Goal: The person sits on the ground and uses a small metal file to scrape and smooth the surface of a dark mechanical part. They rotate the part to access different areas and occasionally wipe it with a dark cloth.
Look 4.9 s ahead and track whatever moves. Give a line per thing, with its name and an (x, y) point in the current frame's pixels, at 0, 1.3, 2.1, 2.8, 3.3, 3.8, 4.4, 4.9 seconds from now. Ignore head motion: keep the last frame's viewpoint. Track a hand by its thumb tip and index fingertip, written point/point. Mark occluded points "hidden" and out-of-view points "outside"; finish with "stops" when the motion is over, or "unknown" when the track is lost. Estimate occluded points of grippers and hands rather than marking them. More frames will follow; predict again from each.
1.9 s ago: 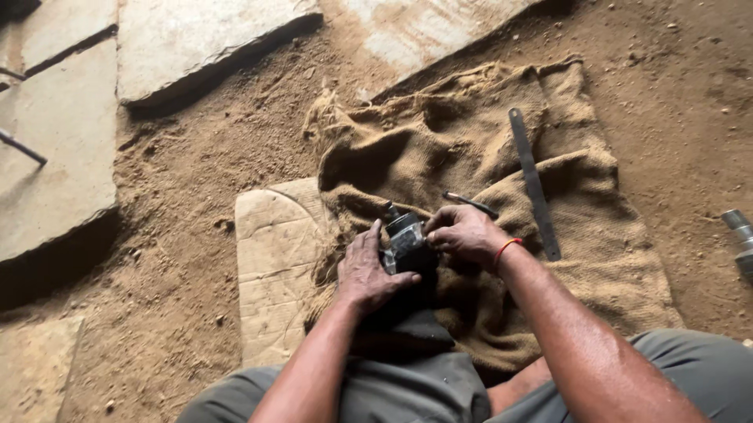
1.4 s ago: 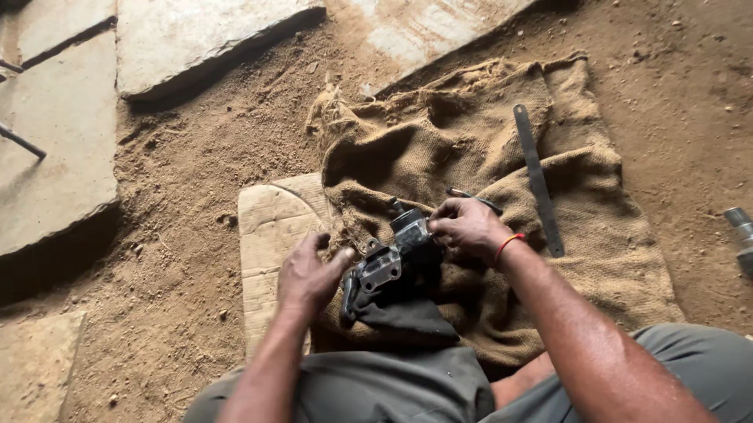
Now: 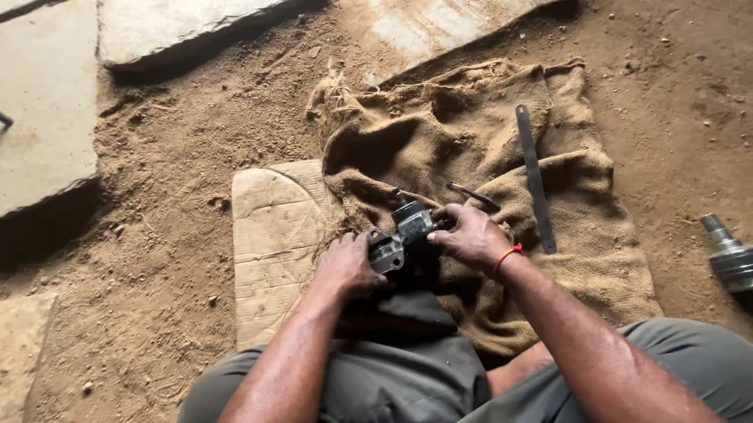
dark metal gearbox housing: (400, 243) (395, 243) (392, 246) (389, 245) stops
long flat metal file blade: (535, 180) (535, 180) (535, 180) (535, 180) (533, 150) (509, 212) stops
left hand: (387, 284)/(364, 240) (382, 271)/(356, 233) (370, 276)/(354, 242) (371, 273)/(355, 246) (366, 272)/(353, 245) (365, 269)/(354, 243) (363, 280)/(352, 243) (368, 272)/(353, 239)
right hand: (435, 239)/(433, 223) (465, 130)/(447, 119) (434, 154)/(426, 141) (530, 206)/(554, 188) (534, 153)/(532, 124) (484, 213)/(489, 199) (422, 225)/(429, 233) (425, 227)/(424, 231)

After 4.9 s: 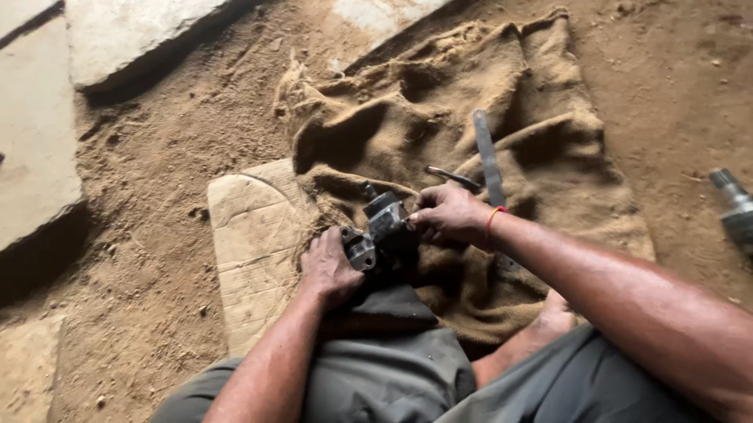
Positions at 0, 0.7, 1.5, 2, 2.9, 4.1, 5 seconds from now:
long flat metal file blade: (494, 188) (490, 178) (542, 163) (528, 168) (509, 160) (512, 172) (506, 169)
left hand: (359, 268)/(341, 236) (370, 267)/(340, 236) (377, 269)/(343, 237) (367, 266)/(332, 232) (417, 220)/(402, 207) (416, 224)/(403, 212) (411, 222)/(401, 216)
right hand: (409, 217)/(410, 221) (480, 218)/(464, 212) (506, 186)/(473, 176) (456, 208)/(450, 195) (446, 233)/(443, 198) (444, 205)/(449, 206) (429, 236)/(432, 201)

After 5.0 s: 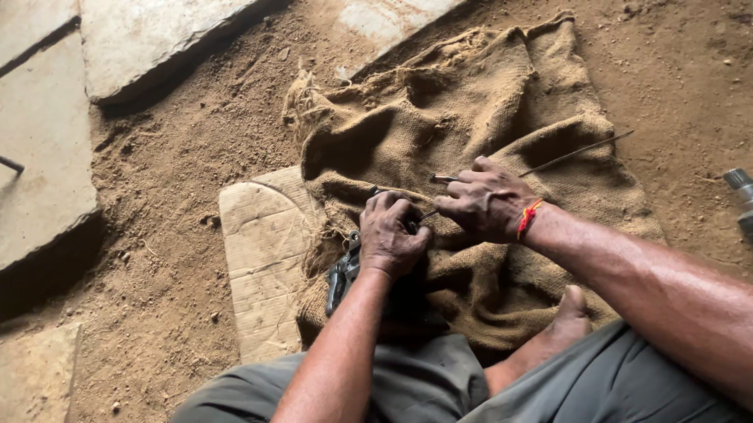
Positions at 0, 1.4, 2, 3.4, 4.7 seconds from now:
right hand: (442, 243)/(446, 207) (443, 228)/(436, 201) stops

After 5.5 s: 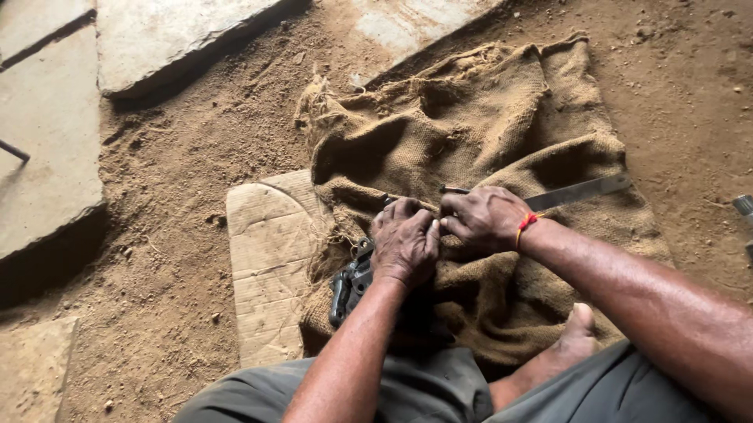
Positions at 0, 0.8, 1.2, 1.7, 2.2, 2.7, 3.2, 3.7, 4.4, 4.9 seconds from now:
long flat metal file blade: (529, 204) (534, 198) (521, 191) (531, 191) (532, 191) (534, 206) (528, 210) (518, 217) stops
left hand: (438, 223)/(433, 222) (437, 223)/(431, 223) (434, 220)/(428, 220) (443, 244)/(430, 208) (447, 237)/(434, 219) (444, 240)/(424, 201) (370, 265)/(342, 257) (366, 239)/(355, 238) (373, 304)/(344, 256) (376, 304)/(357, 256)
right hand: (443, 223)/(449, 210) (441, 233)/(456, 222) (454, 231)/(451, 212) (446, 236)/(469, 223) (443, 225)/(455, 216) (444, 224)/(447, 214) (440, 217)/(450, 205) (400, 236)/(413, 224) (409, 240)/(415, 217) (420, 250)/(415, 207)

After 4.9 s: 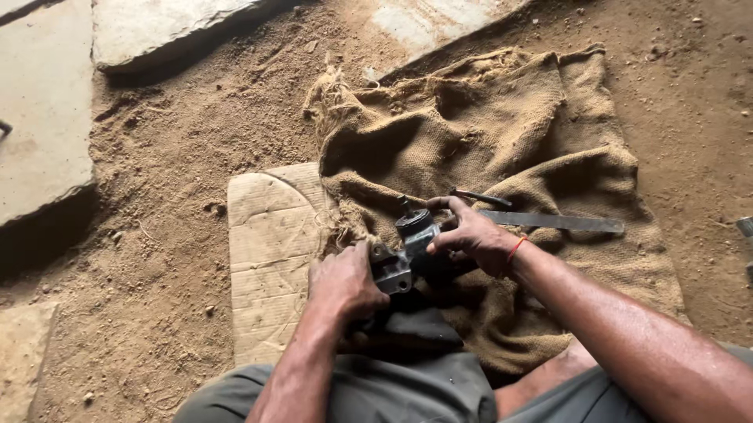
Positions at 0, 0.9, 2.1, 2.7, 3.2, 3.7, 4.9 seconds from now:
dark metal gearbox housing: (407, 253) (401, 239) (399, 223) (396, 227) (394, 224) (395, 224) (402, 225)
left hand: (385, 301)/(366, 250) (363, 259)/(357, 251) (374, 203)/(360, 202) (372, 205)/(361, 204) (369, 202)/(361, 199) (371, 203)/(360, 200) (370, 202)/(348, 193)
right hand: (433, 248)/(427, 205) (447, 221)/(444, 200) (453, 218)/(468, 215) (450, 216)/(464, 213) (449, 216)/(478, 220) (450, 221)/(472, 218) (450, 230)/(469, 230)

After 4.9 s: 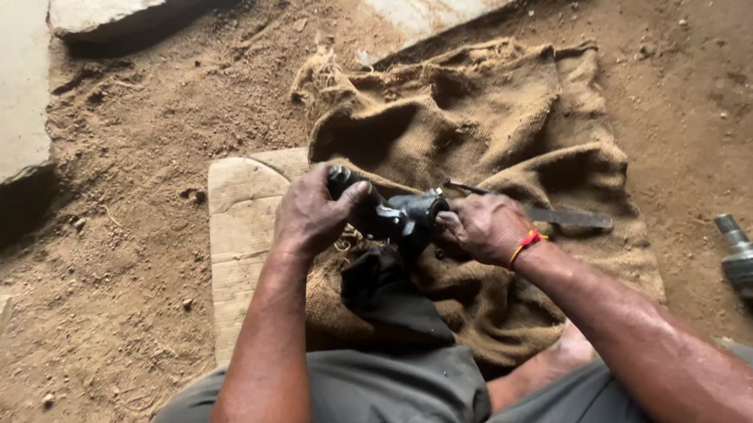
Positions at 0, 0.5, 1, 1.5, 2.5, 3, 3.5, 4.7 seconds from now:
dark metal gearbox housing: (392, 215) (389, 217) (391, 215) (393, 216) (391, 219) (399, 192) (393, 226) (387, 220)
left hand: (361, 190)/(337, 180) (362, 190)/(339, 179) (366, 190)/(339, 173) (367, 189)/(338, 171) (365, 192)/(337, 172) (350, 177)/(341, 176) (436, 234)/(388, 200) (415, 225)/(383, 193)
right hand: (439, 221)/(457, 221) (442, 224)/(455, 224) (434, 231)/(453, 241) (435, 229)/(450, 254) (433, 229)/(441, 263) (426, 213)/(438, 231) (411, 299)/(430, 298) (471, 211)/(464, 205)

